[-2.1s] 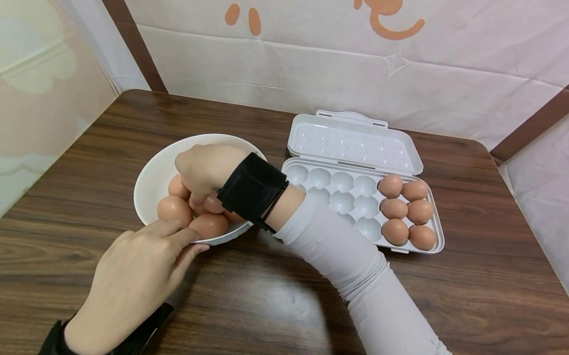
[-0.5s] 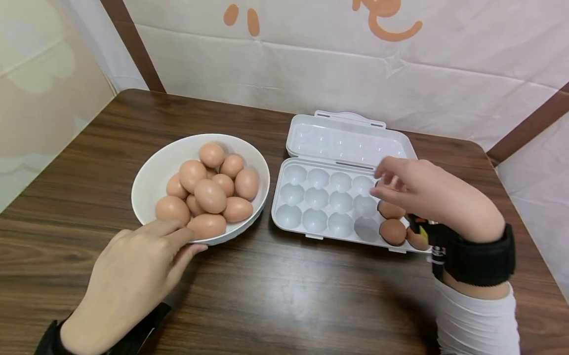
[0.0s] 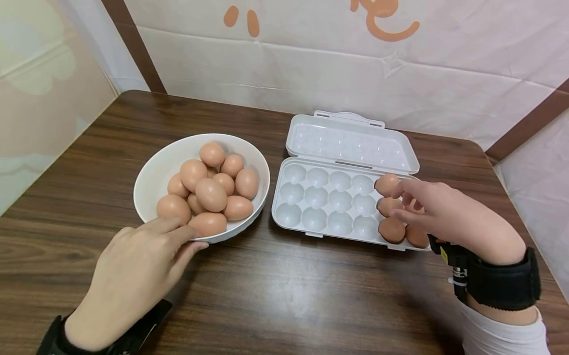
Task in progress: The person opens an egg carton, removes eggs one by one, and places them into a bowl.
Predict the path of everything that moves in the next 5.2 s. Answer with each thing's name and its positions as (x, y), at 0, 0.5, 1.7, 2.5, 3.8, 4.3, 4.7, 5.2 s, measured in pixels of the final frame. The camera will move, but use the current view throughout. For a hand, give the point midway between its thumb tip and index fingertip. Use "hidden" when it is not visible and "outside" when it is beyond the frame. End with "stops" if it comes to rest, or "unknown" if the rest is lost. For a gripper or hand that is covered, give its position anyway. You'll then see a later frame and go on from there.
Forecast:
brown egg: (391, 230) (390, 230) (388, 226) (382, 216) (336, 188) (319, 185) (303, 183) (258, 184)
right hand: (380, 210) (386, 223) (381, 221) (375, 221) (320, 194) (303, 191) (282, 188) (241, 188)

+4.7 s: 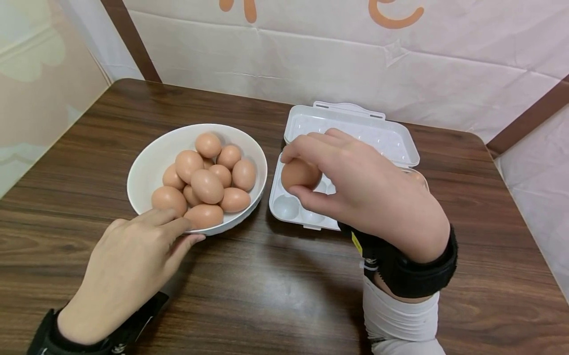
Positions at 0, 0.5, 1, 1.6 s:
brown egg: (300, 176) (254, 176) (224, 176) (179, 156)
right hand: (279, 181) (237, 180) (204, 178) (161, 164)

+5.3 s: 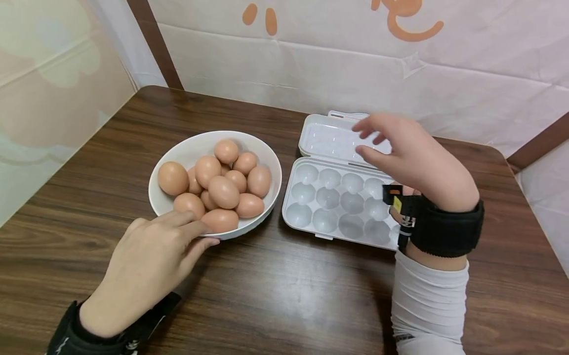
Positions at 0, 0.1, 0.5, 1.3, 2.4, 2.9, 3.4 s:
brown egg: hidden (400, 212) (400, 212) (400, 211) (402, 204) (411, 181) (397, 143)
right hand: (342, 143) (355, 150) (378, 167) (396, 208) (393, 203) (386, 180) (375, 141)

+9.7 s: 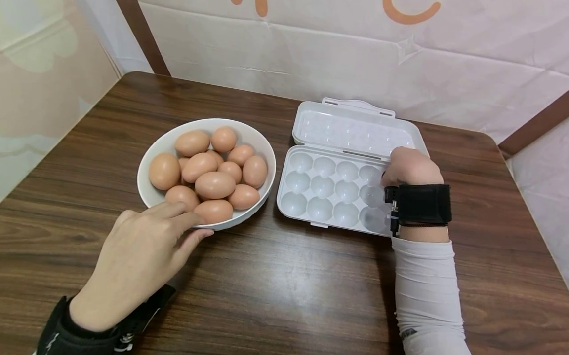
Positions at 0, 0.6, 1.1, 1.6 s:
brown egg: (390, 177) (394, 174) (394, 158) (382, 147)
right hand: (378, 185) (386, 180) (379, 159) (369, 148)

